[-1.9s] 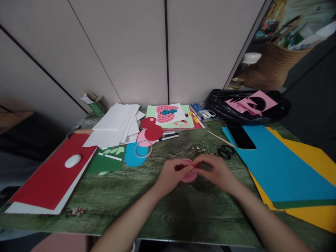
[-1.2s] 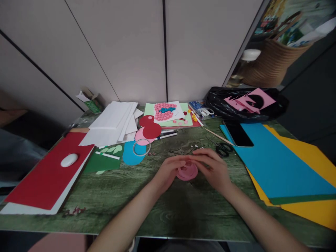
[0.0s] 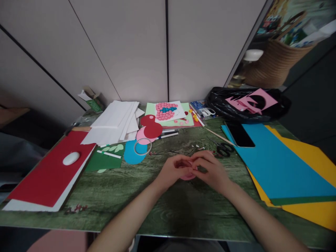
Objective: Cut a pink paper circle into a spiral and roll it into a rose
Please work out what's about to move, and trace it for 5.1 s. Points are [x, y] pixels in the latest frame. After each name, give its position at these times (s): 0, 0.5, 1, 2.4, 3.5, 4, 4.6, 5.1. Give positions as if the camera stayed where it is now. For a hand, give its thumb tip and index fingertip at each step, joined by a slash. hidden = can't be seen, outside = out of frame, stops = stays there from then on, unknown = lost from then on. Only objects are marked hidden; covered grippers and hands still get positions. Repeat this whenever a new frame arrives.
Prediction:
left hand: [195, 171]/[194, 161] [191, 165]/[189, 155] [194, 168]/[191, 156] [191, 167]/[186, 152] [192, 168]/[189, 154] [191, 166]/[187, 152] [195, 172]/[192, 156] [195, 171]/[192, 159]
right hand: [191, 168]/[193, 169] [191, 164]/[186, 161] [191, 164]/[189, 165] [192, 164]/[183, 161] [191, 166]/[191, 168] [191, 165]/[182, 160] [192, 165]/[195, 168] [192, 168]/[195, 170]

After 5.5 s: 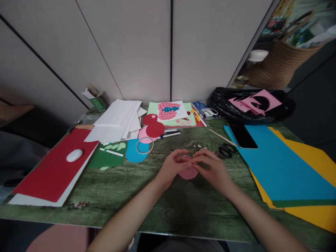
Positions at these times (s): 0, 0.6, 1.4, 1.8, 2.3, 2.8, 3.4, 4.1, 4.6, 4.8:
left hand: [193, 165]/[189, 153] [196, 168]/[193, 155] [192, 164]/[189, 152] [193, 165]/[188, 151] [197, 169]/[193, 156] [196, 169]/[193, 157] [194, 167]/[191, 154] [196, 170]/[194, 157] [196, 170]/[194, 158] [194, 166]/[190, 155]
right hand: [194, 165]/[190, 163] [193, 165]/[190, 164] [193, 164]/[190, 161] [193, 164]/[184, 160] [192, 165]/[195, 168] [193, 166]/[195, 169] [192, 165]/[191, 165] [193, 166]/[192, 168] [193, 167]/[195, 169] [192, 165]/[191, 164]

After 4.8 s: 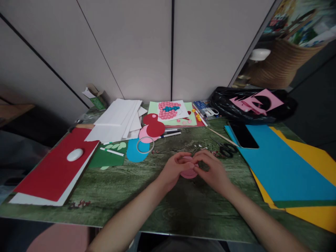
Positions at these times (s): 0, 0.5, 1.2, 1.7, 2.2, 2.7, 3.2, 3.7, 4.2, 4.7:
left hand: [194, 166]/[191, 155] [192, 165]/[189, 153] [198, 171]/[195, 158] [195, 167]/[192, 155] [192, 163]/[189, 153] [195, 167]/[192, 155] [199, 172]/[197, 160] [193, 165]/[191, 153] [193, 165]/[190, 152] [198, 171]/[195, 157]
right hand: [193, 165]/[192, 164] [193, 165]/[185, 160] [192, 167]/[196, 170] [193, 165]/[192, 165] [193, 164]/[187, 160] [192, 164]/[186, 161] [194, 167]/[197, 170] [193, 164]/[191, 161] [193, 165]/[183, 160] [192, 167]/[196, 170]

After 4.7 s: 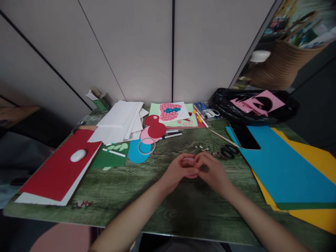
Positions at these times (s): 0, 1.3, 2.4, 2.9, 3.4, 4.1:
right hand: [193, 168]/[197, 170] [193, 167]/[188, 166] [194, 166]/[191, 163] [193, 168]/[187, 165] [193, 169]/[200, 172] [195, 167]/[194, 165]

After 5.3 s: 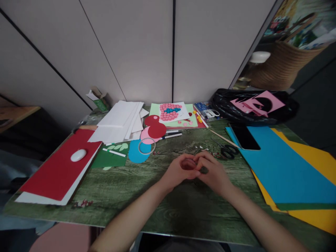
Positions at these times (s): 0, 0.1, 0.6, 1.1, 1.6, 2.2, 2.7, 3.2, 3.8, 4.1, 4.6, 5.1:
pink paper spiral: [190, 166] [190, 166] [190, 171] [189, 174] [190, 173] [190, 175] [189, 180] [185, 168] [188, 168] [191, 170] [186, 173] [184, 174]
left hand: [201, 175]/[197, 161] [201, 175]/[197, 161] [198, 170]/[194, 158] [196, 169]/[192, 156] [200, 175]/[197, 159] [196, 169]/[192, 156] [198, 171]/[194, 157] [193, 161]/[190, 155] [201, 172]/[198, 158] [201, 173]/[196, 155] [196, 167]/[190, 151] [192, 162]/[192, 153]
right hand: [193, 170]/[198, 172] [194, 170]/[198, 172] [194, 166]/[194, 167] [195, 168]/[186, 165] [194, 169]/[195, 171] [195, 167]/[190, 165] [193, 169]/[189, 167] [196, 166]/[200, 167] [194, 168]/[200, 172] [194, 168]/[199, 172] [194, 167]/[193, 166] [193, 167]/[191, 165]

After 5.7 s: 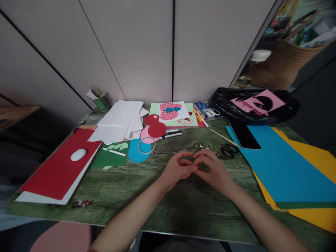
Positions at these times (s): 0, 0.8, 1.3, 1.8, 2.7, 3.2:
right hand: [195, 167]/[196, 167] [193, 167]/[192, 166] [193, 167]/[198, 169] [194, 167]/[188, 164] [195, 167]/[199, 170] [195, 166]/[194, 164]

